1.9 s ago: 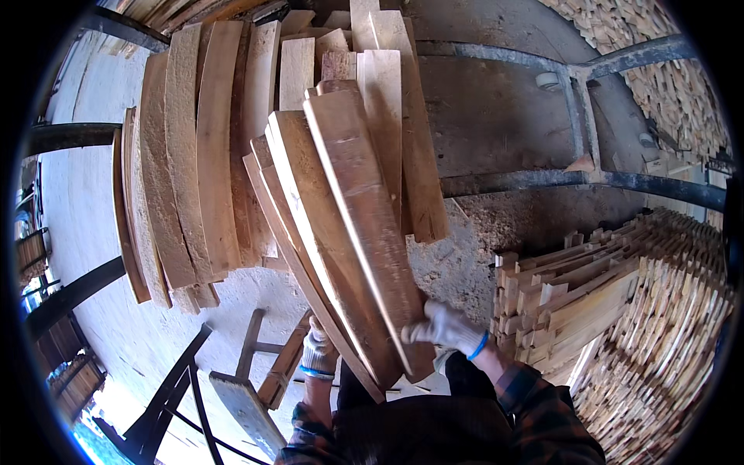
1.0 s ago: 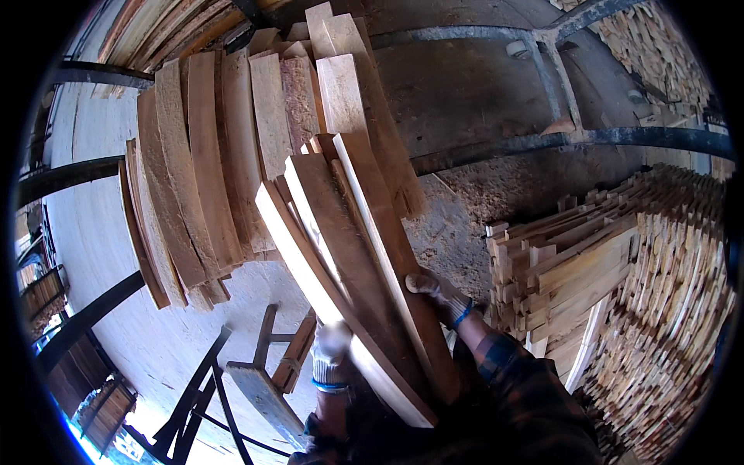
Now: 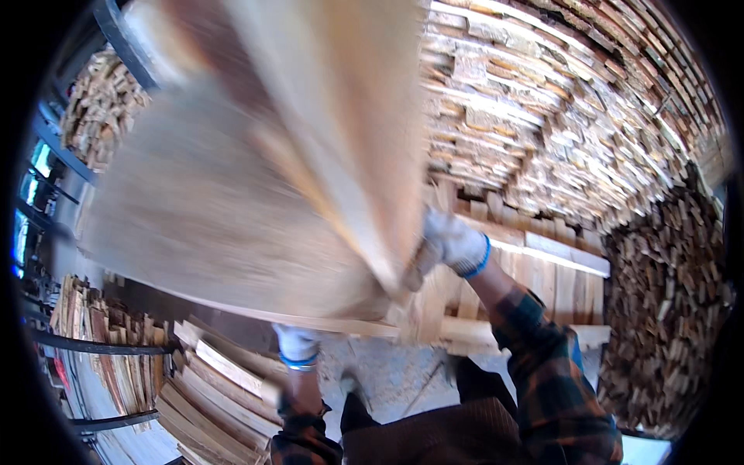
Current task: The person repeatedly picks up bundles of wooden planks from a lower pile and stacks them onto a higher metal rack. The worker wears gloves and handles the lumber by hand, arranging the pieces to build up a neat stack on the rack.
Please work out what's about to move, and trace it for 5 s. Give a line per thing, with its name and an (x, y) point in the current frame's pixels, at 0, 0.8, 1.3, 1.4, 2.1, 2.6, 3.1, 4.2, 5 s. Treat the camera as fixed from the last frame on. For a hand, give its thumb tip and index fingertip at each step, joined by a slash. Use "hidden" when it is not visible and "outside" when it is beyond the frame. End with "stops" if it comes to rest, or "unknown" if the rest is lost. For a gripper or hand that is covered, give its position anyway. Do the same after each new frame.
bundle of wooden planks: (291, 186) (404, 198) (403, 240) (413, 268) (477, 289) (466, 283) (469, 278) (479, 281) (501, 271)
two-tone wooden plank: hidden hidden hidden hidden (472, 277) (469, 276) (471, 275) (488, 274) (529, 267)
left hand: (324, 322)/(293, 304) (377, 308)/(366, 284) (391, 310)/(382, 292) (405, 312)/(396, 299) (458, 287)/(440, 285) (466, 281)/(449, 276) (458, 284)/(450, 275) (463, 285)/(450, 275) (504, 280)/(487, 258)
right hand: (409, 250)/(391, 217) (444, 252)/(444, 230) (463, 296)/(460, 284) (471, 311)/(470, 303) (520, 307)/(516, 302) (570, 299)/(579, 293) (497, 299)/(498, 290) (514, 295)/(519, 287) (516, 290)/(537, 263)

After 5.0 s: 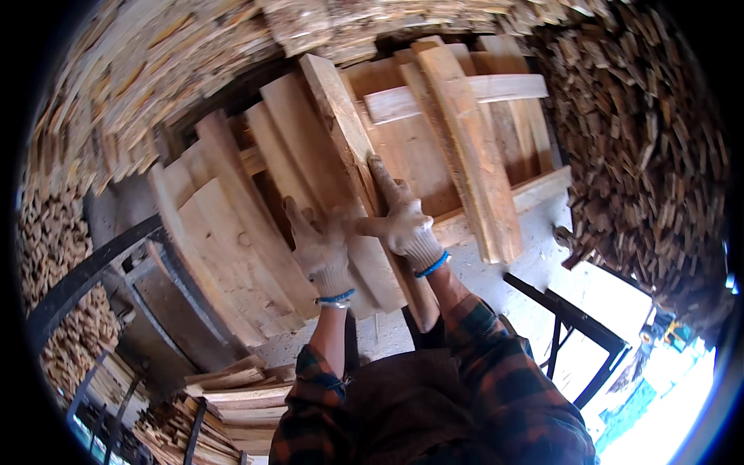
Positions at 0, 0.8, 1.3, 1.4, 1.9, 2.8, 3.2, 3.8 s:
bundle of wooden planks: (335, 198) (303, 209) stops
pale flat wooden plank: (471, 151) (471, 151) (471, 151) (471, 151) (471, 151) (385, 150) (340, 221) (300, 338)
narrow wooden plank: (291, 209) (251, 232) stops
two-tone wooden plank: (366, 186) (389, 180) (360, 191) (363, 194) (378, 174) (352, 176) stops
left hand: (344, 212)/(301, 196) (287, 237)/(258, 220) (260, 253)/(224, 239) (261, 250)/(225, 238) (261, 251)/(226, 237) (259, 253)/(222, 244) (259, 259)/(223, 248) (293, 332)/(302, 313)
right hand: (365, 227)/(385, 157) (404, 201)/(414, 156) (371, 224)/(381, 172) (372, 224)/(383, 167) (394, 194)/(411, 155) (384, 194)/(414, 143) (393, 263)/(373, 210) (348, 330)/(327, 301)

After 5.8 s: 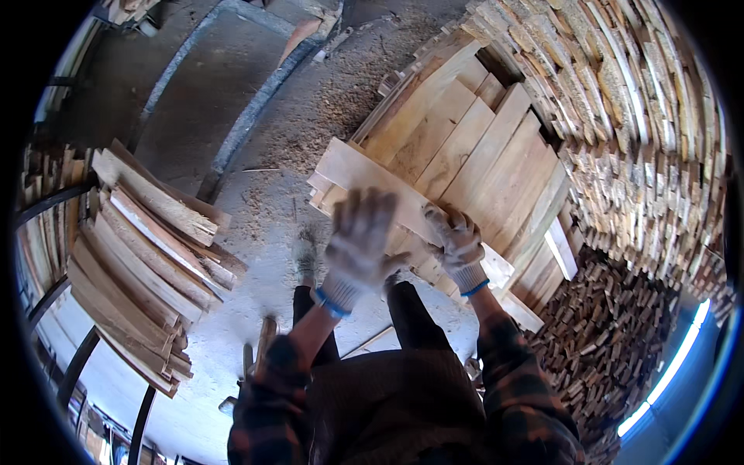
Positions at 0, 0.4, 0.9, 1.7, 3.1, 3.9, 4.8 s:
pale flat wooden plank: (407, 209) (417, 219) (415, 210) (422, 214) stops
long pale wooden plank: hidden hidden hidden hidden (157, 244) (179, 263) (211, 187)
left hand: (396, 247)/(381, 204) (409, 201)/(426, 182) (428, 235)/(433, 178) (211, 305)/(215, 316) (203, 324)/(218, 304) (253, 332)/(260, 327) (174, 218)/(154, 220)
right hand: (430, 247)/(431, 211) (436, 247)/(437, 213) (434, 242)/(440, 204) (232, 277)/(235, 238) (183, 293)/(187, 261) (173, 286)/(182, 253) (207, 215)/(215, 175)

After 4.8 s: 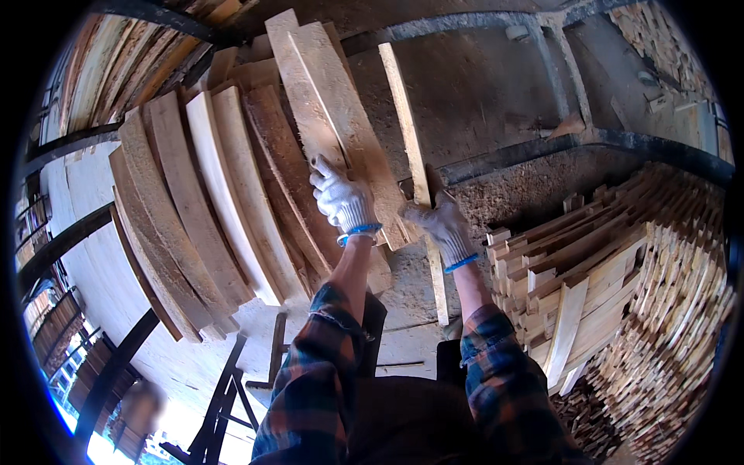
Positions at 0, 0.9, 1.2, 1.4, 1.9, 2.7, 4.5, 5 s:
long pale wooden plank: (418, 186) (446, 180) (391, 244) (417, 279) (615, 288) (606, 275) hidden hidden
wide yellowish wooden plank: (355, 134) (355, 134) (355, 134) (355, 134) hidden hidden (376, 135) (385, 121)
brown wooden plank: (325, 157) (358, 137) (346, 129) (346, 129) hidden hidden hidden hidden
left hand: (346, 179)/(315, 161) (381, 167)/(363, 162) (409, 315)/(398, 295) (443, 351)/(412, 327) (584, 328)/(591, 300) (566, 302)/(571, 279) (315, 291)/(311, 286) (367, 254)/(363, 253)
right hand: (402, 213)/(425, 174) (427, 187)/(451, 158) (388, 275)/(411, 235) (411, 303)/(418, 265) (595, 336)/(617, 308) (601, 302)/(615, 291) (395, 166)/(390, 153) (400, 122)/(416, 116)

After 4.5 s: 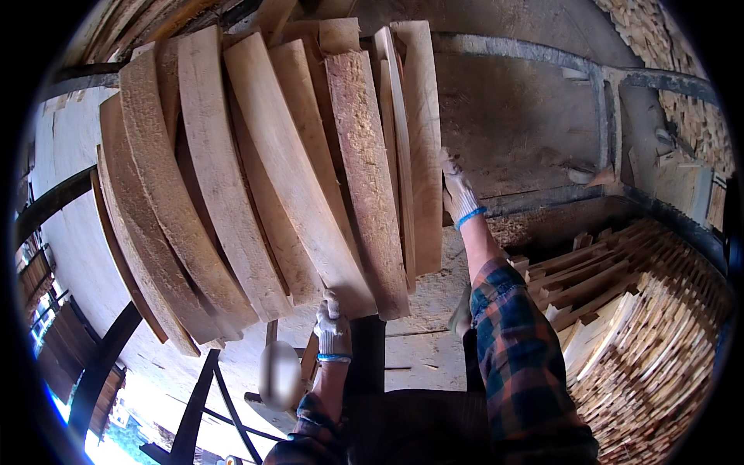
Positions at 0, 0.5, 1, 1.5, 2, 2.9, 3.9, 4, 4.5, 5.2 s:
bundle of planks with bark edge: (355, 174) (377, 181) (352, 188) (407, 170) (391, 184) (554, 349) (532, 384) (533, 380) (530, 368) (536, 370)
wide yellowish wooden plank: (424, 145) (449, 139) (402, 135) (445, 120) (431, 156) (594, 385) (539, 399) (539, 395) (533, 409) (533, 408)
reddish wooden plank: hidden hidden hidden hidden hidden hidden hidden hidden (535, 400) (538, 384)
left hand: (333, 305)/(325, 297) (407, 276)/(396, 271) (371, 279)/(368, 267) (406, 198)/(394, 187) (351, 200)/(353, 188) (577, 375)/(559, 334) (547, 387)/(549, 376) (548, 387)/(549, 375) (550, 380)/(547, 371) (551, 387)/(555, 371)
right hand: (430, 179)/(425, 163) (462, 140)/(466, 133) (435, 160)/(415, 162) (482, 145)/(468, 138) (473, 176)/(434, 158) (584, 423)/(579, 367) (535, 401)/(541, 401) (534, 400)/(539, 398) (527, 416)/(528, 413) (539, 388)/(535, 381)

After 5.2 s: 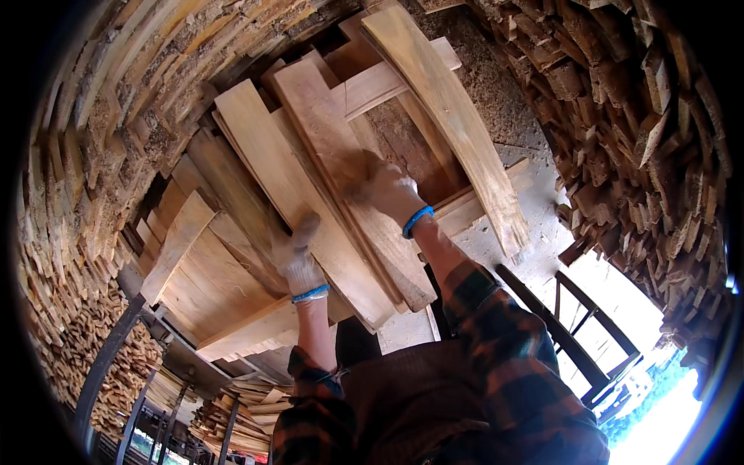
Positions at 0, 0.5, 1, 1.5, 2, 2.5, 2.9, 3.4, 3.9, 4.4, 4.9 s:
bundle of planks with bark edge: (325, 198) (338, 195) (326, 190) (326, 194) (305, 206) stops
wide yellowish wooden plank: (453, 122) (453, 122) (453, 122) (453, 122) (453, 122) (453, 122) (471, 125) (382, 153) (383, 142) (383, 142) hidden
reddish wooden plank: (349, 180) (353, 173) (335, 169) (433, 142) (423, 123) (342, 170) (349, 184) (349, 184) (349, 184) (349, 184) hidden
light tan wooden plank: (296, 203) (317, 194) (309, 193) (305, 201) (295, 222) (220, 284) (228, 284) (225, 284) (452, 143) (402, 134) hidden
left hand: (301, 221)/(281, 205) (304, 214)/(306, 194) (302, 216)/(307, 198) (330, 218)/(299, 205) (320, 236)/(260, 219) (247, 292)/(203, 292) (243, 292)/(202, 291) (241, 294)/(201, 290) (422, 259)/(361, 213) (356, 262)/(319, 237) (307, 406)/(311, 401)
right hand: (350, 186)/(368, 154) (356, 188)/(366, 138) (341, 193)/(363, 147) (427, 160)/(451, 117) (423, 175)/(451, 116) (359, 161)/(372, 132) (460, 129)/(483, 105) (375, 155)/(392, 119) (447, 139)/(444, 113) (439, 156)/(438, 125) (299, 366)/(290, 348)

